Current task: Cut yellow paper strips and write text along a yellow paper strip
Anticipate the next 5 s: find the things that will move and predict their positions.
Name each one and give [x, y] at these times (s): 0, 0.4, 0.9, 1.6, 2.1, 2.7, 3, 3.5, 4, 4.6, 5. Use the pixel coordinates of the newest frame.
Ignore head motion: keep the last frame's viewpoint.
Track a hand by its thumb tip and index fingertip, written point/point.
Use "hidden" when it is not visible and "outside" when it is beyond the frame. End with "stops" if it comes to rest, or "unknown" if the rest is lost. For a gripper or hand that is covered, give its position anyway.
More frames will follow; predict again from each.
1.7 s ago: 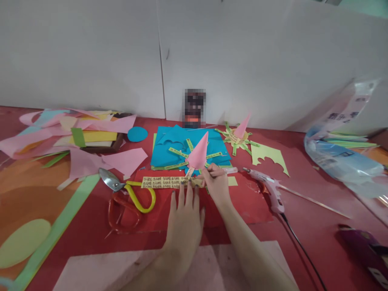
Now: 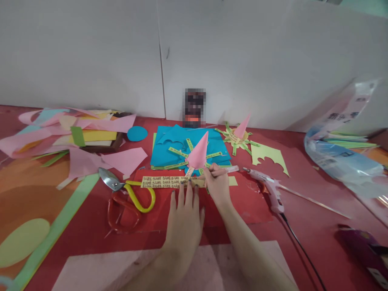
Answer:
right hand: [205, 168]/[210, 178] [206, 169]/[211, 178] [207, 168]/[212, 178] [207, 163]/[208, 174] [197, 169]/[203, 178] stops

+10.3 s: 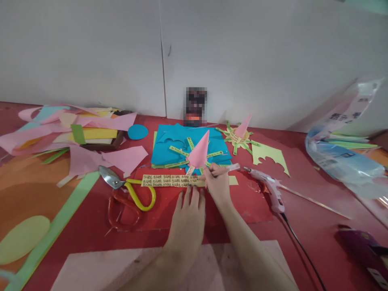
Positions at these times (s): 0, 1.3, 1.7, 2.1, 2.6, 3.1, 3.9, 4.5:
right hand: [205, 167]/[211, 178] [205, 168]/[210, 178] [206, 168]/[211, 178] [207, 166]/[212, 177] [200, 166]/[203, 178] [197, 168]/[202, 180] stops

